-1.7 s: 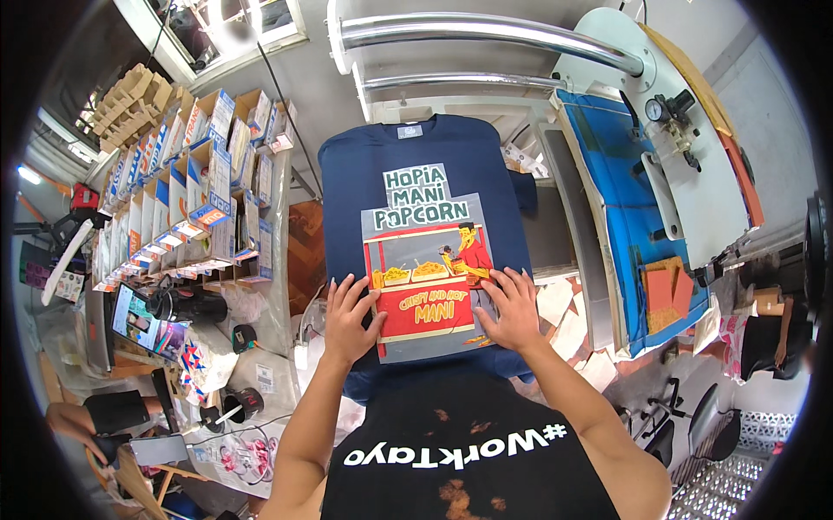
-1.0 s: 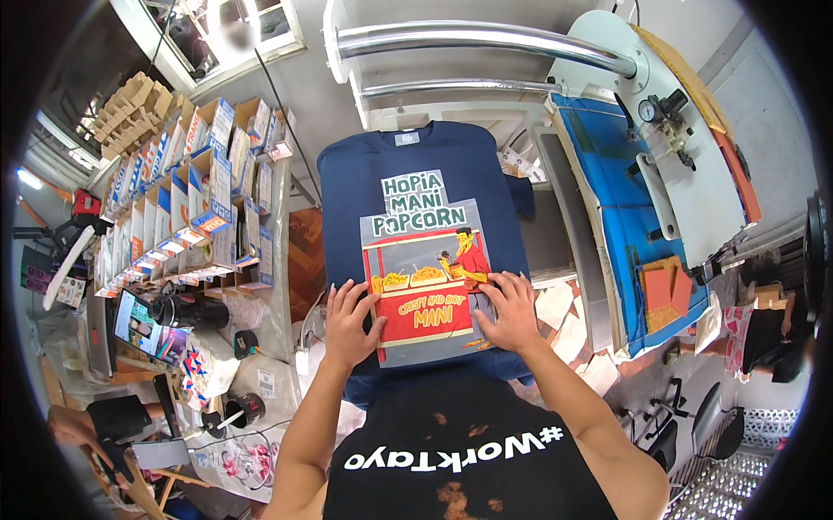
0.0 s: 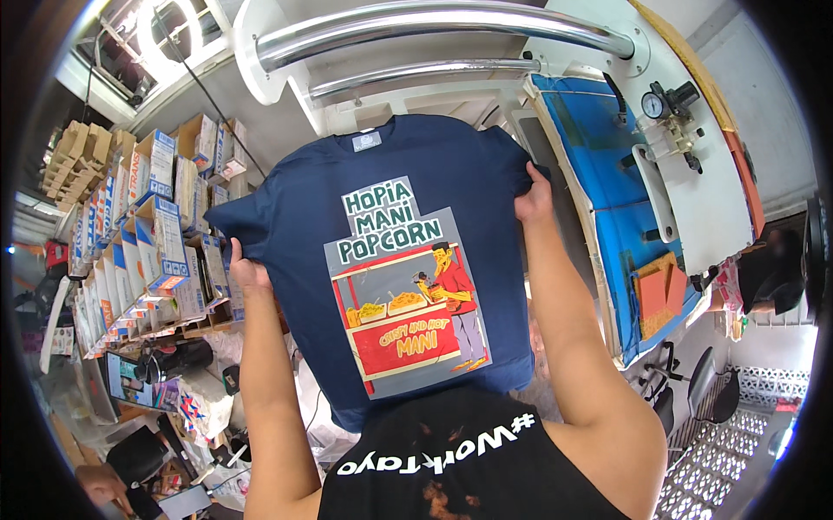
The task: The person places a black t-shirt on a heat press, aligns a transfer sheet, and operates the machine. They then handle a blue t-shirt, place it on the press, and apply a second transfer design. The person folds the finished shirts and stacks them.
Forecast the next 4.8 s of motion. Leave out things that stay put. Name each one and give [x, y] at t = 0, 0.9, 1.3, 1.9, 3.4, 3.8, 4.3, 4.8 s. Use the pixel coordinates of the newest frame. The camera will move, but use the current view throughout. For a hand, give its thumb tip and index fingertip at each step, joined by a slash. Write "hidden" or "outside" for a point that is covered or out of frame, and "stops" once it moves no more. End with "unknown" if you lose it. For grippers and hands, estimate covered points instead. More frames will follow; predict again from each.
left hand: [233, 236]/[253, 222] [226, 242]/[243, 224] [244, 237]/[259, 225] [371, 366]/[365, 350] [321, 297]/[318, 294] [266, 239]/[301, 234] [235, 239]/[255, 224] [290, 306]/[298, 299]
right hand: [526, 159]/[509, 156] [531, 154]/[513, 149] [523, 159]/[510, 156] [467, 349]/[471, 324] [502, 245]/[503, 248] [500, 183]/[483, 187] [519, 162]/[504, 160] [517, 250]/[509, 256]

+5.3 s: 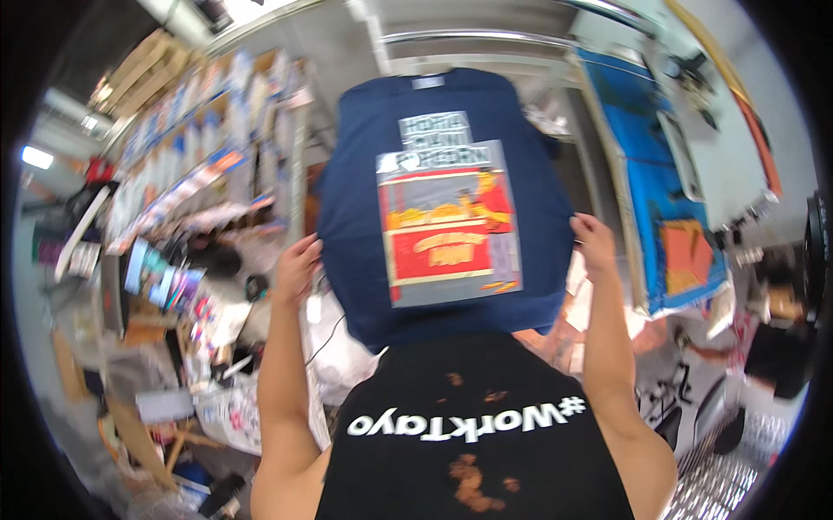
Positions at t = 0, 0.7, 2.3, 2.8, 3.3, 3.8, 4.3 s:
left hand: [316, 244]/[318, 236] [325, 281]/[332, 279] [378, 286]/[378, 277] [397, 291]/[388, 273] [346, 228]/[347, 228] [314, 231]/[318, 219] [347, 270]/[345, 261]
right hand: [571, 219]/[570, 215] [570, 248]/[558, 250] [519, 261]/[526, 246] [500, 281]/[508, 259] [547, 214]/[544, 215] [568, 215]/[569, 207] [694, 228]/[700, 223]

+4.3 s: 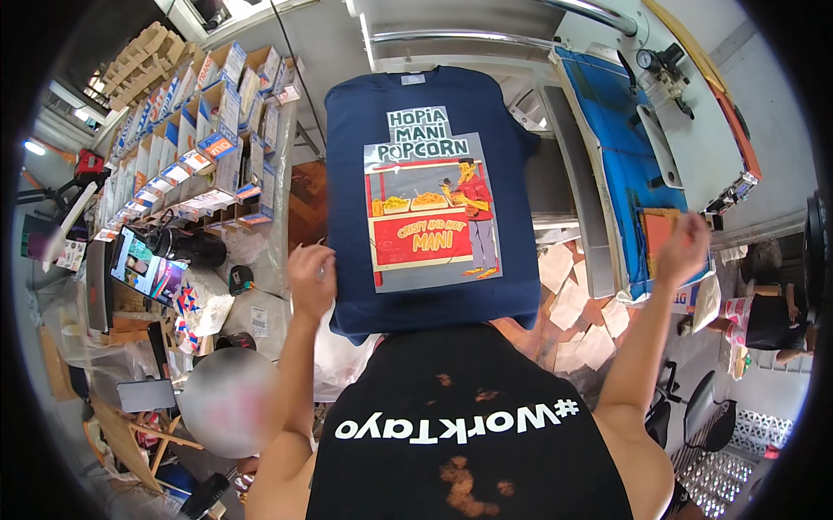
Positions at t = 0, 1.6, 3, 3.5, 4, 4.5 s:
heat press head with blue platen: [655, 159] [461, 158] hidden hidden hidden hidden
left hand: [331, 258]/[329, 249] [380, 379]/[378, 382] [537, 378]/[536, 377] [641, 482]/[646, 481] [515, 510]/[516, 518] [498, 509]/[499, 518]
right hand: [674, 213]/[680, 209] [507, 238]/[597, 173] outside outside outside outside

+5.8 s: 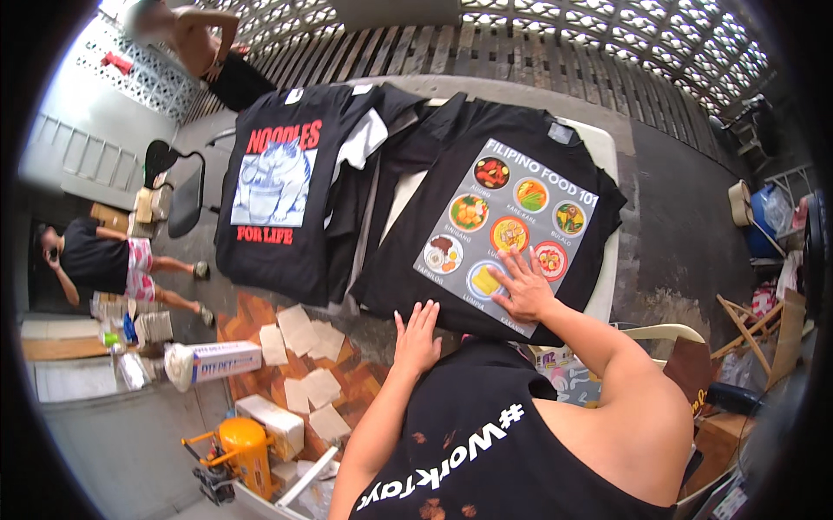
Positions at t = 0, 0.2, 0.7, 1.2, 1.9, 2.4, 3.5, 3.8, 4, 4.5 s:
black Filipino Food t-shirt: [497, 231] [494, 224] [486, 215] [485, 216] [480, 222] [478, 218] [486, 218] [473, 216] [460, 225] [459, 231]
Filipino Food transfer film: [509, 235] [505, 222] [492, 204] [491, 204] [489, 191] [493, 188] [490, 205] [488, 209] [473, 228] [479, 242]
left hand: [438, 341]/[436, 305] [427, 324]/[425, 294] [452, 342]/[464, 312] [452, 342]/[463, 312] [453, 341]/[464, 313] [455, 343]/[466, 314] [384, 320]/[380, 307] [466, 317]/[467, 305] [492, 290]/[493, 272] [530, 282]/[534, 257]
right hand: [491, 294]/[487, 265] [478, 278]/[479, 249] [497, 305]/[487, 292] [489, 284]/[479, 280] [503, 199]/[497, 192] [517, 181]/[517, 174] [577, 192]/[585, 187] [562, 202]/[562, 203] [523, 243]/[526, 238] [537, 284]/[537, 259]

